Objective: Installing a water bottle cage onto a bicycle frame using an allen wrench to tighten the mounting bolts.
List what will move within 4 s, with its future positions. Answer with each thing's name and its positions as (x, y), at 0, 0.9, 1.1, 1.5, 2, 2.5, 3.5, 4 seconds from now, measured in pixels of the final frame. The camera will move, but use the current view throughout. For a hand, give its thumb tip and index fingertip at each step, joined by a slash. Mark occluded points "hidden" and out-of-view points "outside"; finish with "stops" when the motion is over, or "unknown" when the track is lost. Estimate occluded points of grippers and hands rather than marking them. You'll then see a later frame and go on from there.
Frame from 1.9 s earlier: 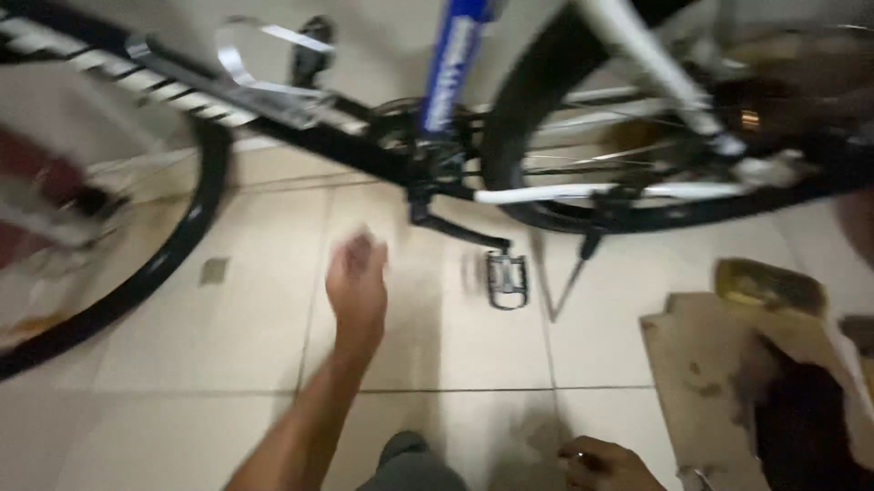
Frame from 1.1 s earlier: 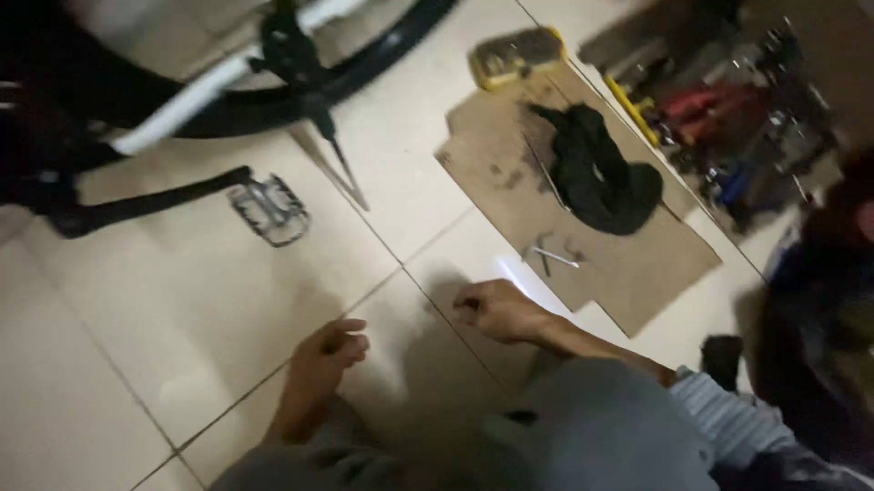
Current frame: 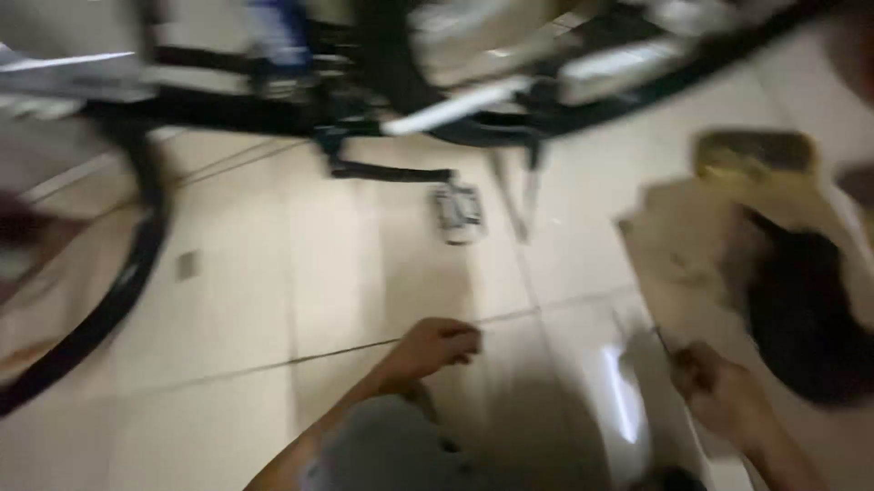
large silver allen wrench: hidden (295, 211) (286, 188) (225, 109) (214, 78) (218, 88) (207, 80) (131, 77)
left hand: (478, 336)/(482, 336) (144, 186)/(167, 206) (140, 170)/(162, 189) (108, 143)/(100, 139) (81, 112)/(69, 118) (53, 72)/(68, 85) (66, 70)/(82, 81) (1, 65)/outside
right hand: (676, 376)/(681, 368) (238, 288)/(222, 226) (235, 205)/(207, 193) (140, 163)/(156, 158) (117, 124)/(140, 126) (125, 130)/(141, 131) (114, 121)/(129, 110) (34, 122)/(48, 120)

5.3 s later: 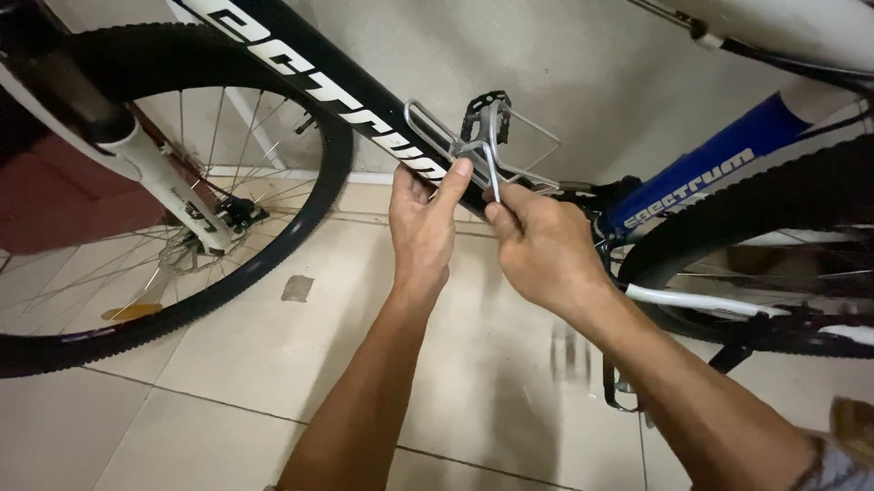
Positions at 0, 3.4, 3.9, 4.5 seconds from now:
large silver allen wrench: (493, 177) outside hidden hidden
small dark allen wrench: hidden outside (715, 392) (513, 211)
left hand: (472, 163)/(429, 148) (533, 190)/(540, 201) (502, 206)/(453, 187) (501, 208)/(457, 186)
right hand: (495, 205)/(488, 196) outside (722, 414)/(700, 411) (526, 217)/(516, 209)

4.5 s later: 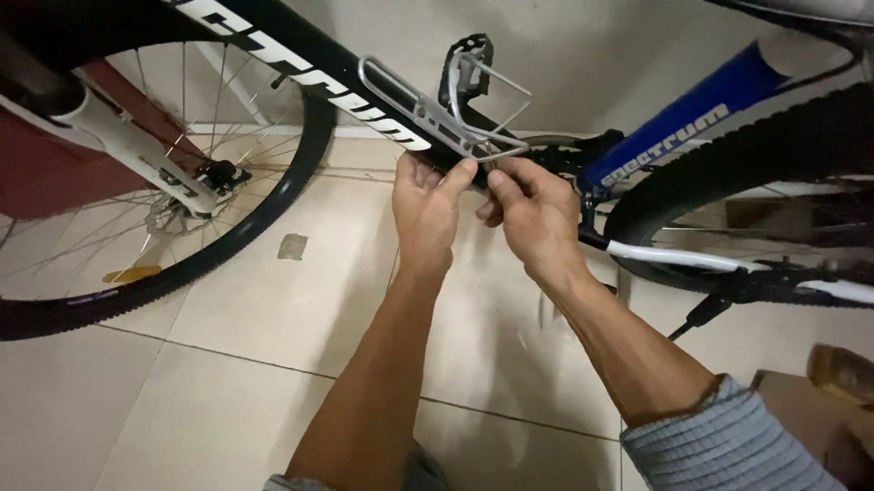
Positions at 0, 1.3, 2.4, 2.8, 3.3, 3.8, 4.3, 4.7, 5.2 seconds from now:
left hand: (475, 163)/(433, 139) (491, 141)/(435, 141) (473, 140)/(428, 151) (467, 138)/(427, 151) (469, 138)/(428, 153) (466, 152)/(431, 144) (470, 147)/(432, 141) (470, 145)/(433, 142) (477, 142)/(431, 148)
right hand: (499, 172)/(491, 163) (491, 166)/(482, 160) (498, 148)/(504, 150) (476, 180)/(476, 167) (467, 178)/(469, 168) (490, 163)/(488, 151) (491, 151)/(479, 139) (502, 148)/(484, 140) (504, 150)/(493, 138)

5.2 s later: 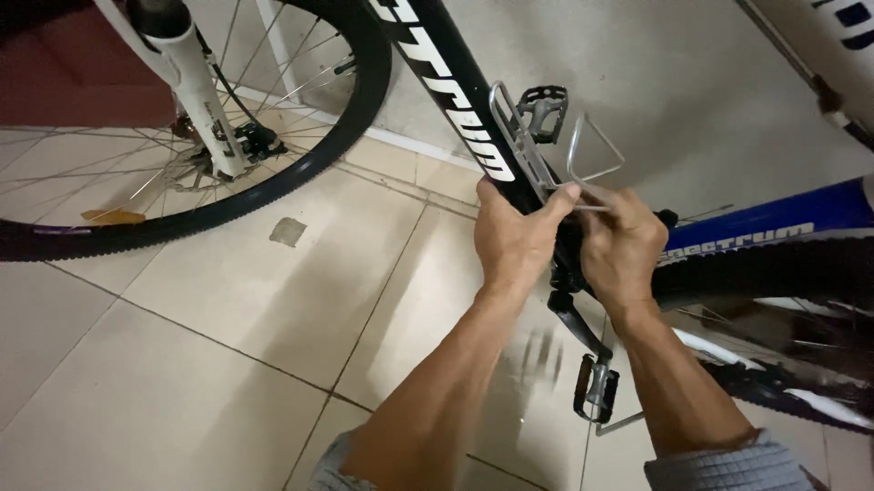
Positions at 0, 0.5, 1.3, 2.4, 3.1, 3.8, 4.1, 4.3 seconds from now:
left hand: (573, 189)/(508, 180) (567, 190)/(515, 194) (559, 178)/(508, 181) (552, 179)/(507, 171) (564, 180)/(519, 179) (565, 178)/(521, 174) (570, 185)/(520, 172) (573, 184)/(521, 167)
right hand: (577, 201)/(574, 188) (567, 195)/(570, 197) (568, 213)/(572, 203) (566, 180)/(560, 187) (565, 182)/(567, 192) (567, 190)/(575, 183) (581, 184)/(564, 185) (584, 185)/(567, 189)

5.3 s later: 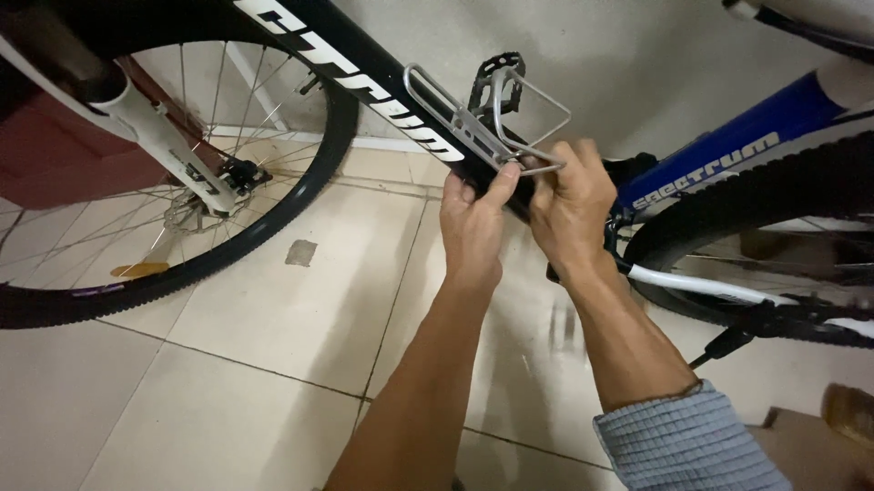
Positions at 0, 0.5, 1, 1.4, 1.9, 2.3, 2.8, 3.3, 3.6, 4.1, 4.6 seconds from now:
small dark allen wrench: hidden hidden hidden (520, 168) (524, 162) (522, 170) (531, 166) (524, 156) (533, 157) (533, 223) (482, 148)
left hand: (520, 161)/(478, 153) (523, 161)/(483, 154) (485, 169)/(454, 176) (472, 170)/(478, 164) (507, 142)/(504, 150) (506, 158)/(507, 172) (516, 161)/(511, 166) (505, 165)/(505, 160) (511, 160)/(513, 161) (457, 136)/(424, 124) (482, 133)/(420, 109)
right hand: (535, 155)/(530, 172) (535, 157)/(533, 171) (524, 167)/(532, 175) (522, 179)/(521, 175) (521, 182)/(521, 177) (528, 188)/(526, 182) (526, 181)/(523, 182) (545, 161)/(532, 153) (542, 167)/(541, 180) (522, 244)/(522, 245) (479, 169)/(479, 165)

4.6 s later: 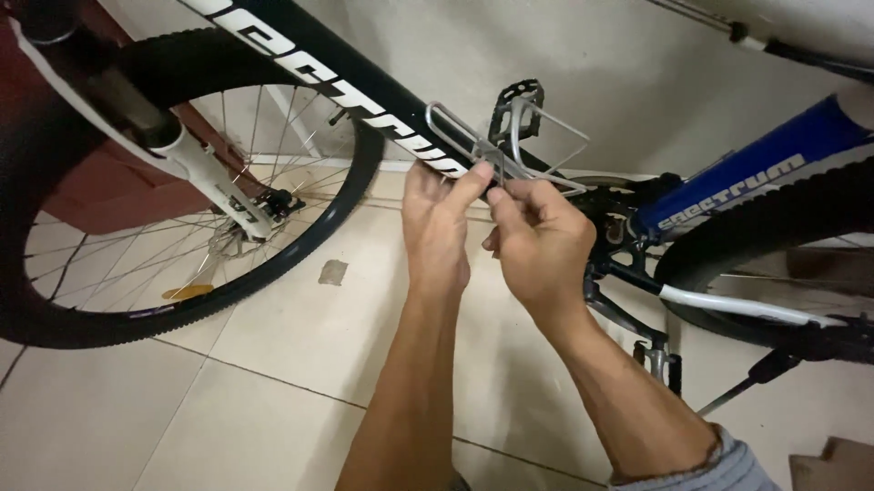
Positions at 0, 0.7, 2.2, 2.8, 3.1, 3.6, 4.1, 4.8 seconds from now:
left hand: (499, 163)/(440, 141) (504, 164)/(451, 153) (498, 143)/(437, 164) (487, 142)/(433, 160) (480, 146)/(434, 158) (480, 144)/(433, 161) (482, 146)/(435, 162) (485, 149)/(449, 160)
right hand: (498, 196)/(497, 192) (495, 192)/(487, 189) (502, 184)/(491, 183) (496, 181)/(490, 171) (494, 181)/(488, 169) (491, 177)/(487, 162) (503, 171)/(502, 155) (528, 185)/(512, 189)

